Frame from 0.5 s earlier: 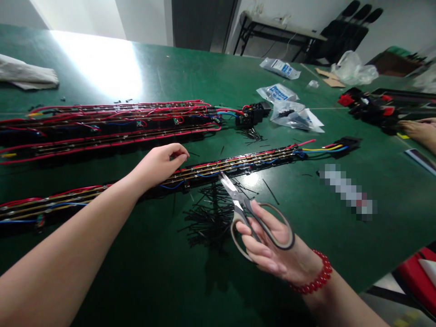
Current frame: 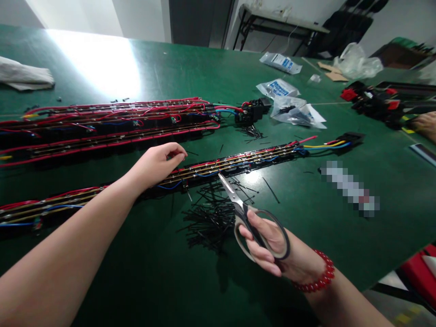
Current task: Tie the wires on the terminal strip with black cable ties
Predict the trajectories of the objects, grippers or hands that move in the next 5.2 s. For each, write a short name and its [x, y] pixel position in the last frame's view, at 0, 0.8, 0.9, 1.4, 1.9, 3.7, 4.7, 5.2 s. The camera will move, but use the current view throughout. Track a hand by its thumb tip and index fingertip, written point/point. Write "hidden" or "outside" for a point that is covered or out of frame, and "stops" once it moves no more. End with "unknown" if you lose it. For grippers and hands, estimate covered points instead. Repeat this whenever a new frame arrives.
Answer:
grey-handled scissors: [243, 211] [214, 215] [215, 215] [241, 183] [233, 170] hidden hidden hidden
left hand: [185, 155]/[186, 157] [184, 155]/[187, 156] [184, 155]/[187, 156] [188, 166]/[192, 165] [184, 176]/[196, 166] [193, 166]/[193, 165] stops
right hand: [246, 208]/[245, 236] [225, 205]/[226, 245] [224, 208]/[225, 249] [245, 195]/[263, 191] [242, 176]/[244, 177] unknown

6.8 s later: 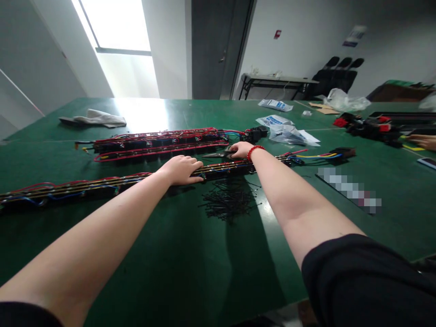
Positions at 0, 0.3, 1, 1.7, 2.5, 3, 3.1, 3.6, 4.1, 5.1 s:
long wired terminal strip: [194, 175] [181, 175] [175, 174] [184, 172] [195, 169] [197, 169] [199, 168] [203, 170] stops
left hand: [204, 179]/[202, 166] [188, 180]/[189, 161] [174, 181]/[172, 165] [186, 177]/[176, 173] [198, 174]/[188, 170] [200, 173]/[192, 170] [198, 173]/[193, 169] [196, 173]/[195, 166] [194, 174]/[194, 170] [194, 173]/[194, 170]
right hand: [229, 157]/[229, 154] [230, 155]/[231, 152] [212, 171]/[213, 163] [254, 153]/[243, 155] [242, 173]/[236, 160] [223, 166]/[220, 153] [215, 169]/[213, 157] [218, 172]/[220, 165] [219, 173]/[220, 165] [234, 198]/[233, 177]

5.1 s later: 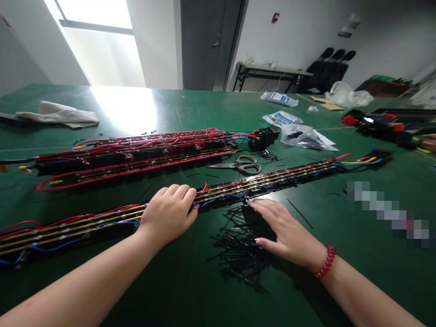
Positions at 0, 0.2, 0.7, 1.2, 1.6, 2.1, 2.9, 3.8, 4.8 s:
pile of black cable ties: [244, 245] [241, 245] [247, 247] [237, 252] [228, 244] [219, 246] [212, 231] stops
left hand: [194, 202]/[193, 195] [194, 202]/[193, 195] [194, 202]/[193, 194] [194, 202]/[192, 194] [194, 202]/[192, 195] [193, 202]/[191, 195] [198, 210]/[205, 202] [208, 228]/[203, 223] [206, 219]/[205, 217]
right hand: [254, 240]/[247, 204] [249, 240]/[246, 210] [280, 219]/[276, 199] [248, 311]/[234, 227] [224, 274]/[221, 213] [213, 267]/[208, 229] [207, 230]/[209, 230] [214, 216]/[213, 225] [217, 214]/[214, 221]

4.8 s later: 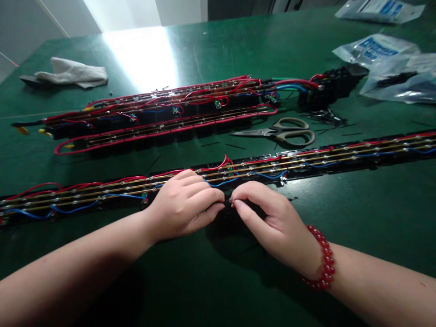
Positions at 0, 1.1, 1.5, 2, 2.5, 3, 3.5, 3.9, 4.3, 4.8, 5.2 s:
single black cable tie: [228, 202] [229, 200] [227, 203] [226, 212] [223, 200] [226, 201] [227, 201] [226, 201] [227, 202] [227, 207] [231, 210]
left hand: [222, 205]/[220, 201] [216, 195]/[222, 185] [222, 204]/[222, 204] [224, 210]/[226, 210] [212, 205]/[214, 211] [215, 208]/[215, 210] [217, 205]/[217, 209] [217, 205]/[218, 208] [217, 205]/[218, 209] [217, 205]/[219, 208] [212, 197]/[216, 193]
right hand: [238, 201]/[232, 209] [247, 198]/[238, 208] [239, 202]/[231, 213] [229, 213]/[222, 221] [235, 212]/[232, 200] [235, 206]/[230, 202] [237, 204]/[233, 201] [237, 204]/[233, 201] [237, 204]/[233, 201] [238, 210]/[233, 208] [242, 212]/[235, 213]

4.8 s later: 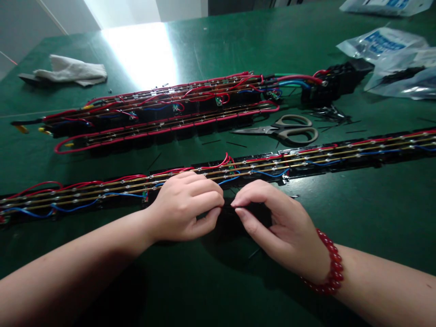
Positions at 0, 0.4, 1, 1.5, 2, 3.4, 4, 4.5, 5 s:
long wired terminal strip: [230, 169] [230, 169] [229, 170] [220, 176] stops
single black cable tie: [228, 206] [232, 209] [231, 214] [232, 216] [240, 189] [231, 180] stops
left hand: [219, 204]/[220, 207] [213, 196]/[217, 192] [207, 180]/[213, 165] [198, 185]/[206, 164] [201, 185]/[210, 169] [204, 189]/[217, 166] [205, 189]/[223, 163] [207, 190]/[225, 166] [208, 188]/[225, 166]
right hand: [240, 209]/[234, 207] [244, 211]/[237, 212] [242, 215]/[236, 215] [241, 217]/[234, 220] [250, 209]/[249, 215] [242, 184]/[239, 185] stops

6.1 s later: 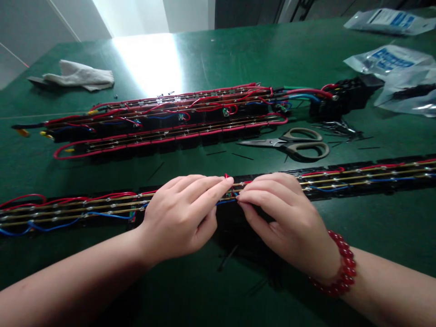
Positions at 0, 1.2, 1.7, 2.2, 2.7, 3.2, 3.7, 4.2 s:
left hand: [212, 204]/[231, 180] [215, 202]/[230, 171] [212, 201]/[231, 175] [213, 199]/[227, 167] [214, 199]/[225, 178] [215, 201]/[223, 189] [216, 203]/[226, 190] [216, 202]/[232, 188]
right hand: [242, 201]/[240, 202] [246, 198]/[241, 196] [245, 197]/[240, 196] [242, 200]/[238, 201] [241, 199]/[238, 202] [242, 198]/[236, 199] [243, 198]/[237, 198] [244, 196]/[241, 192]

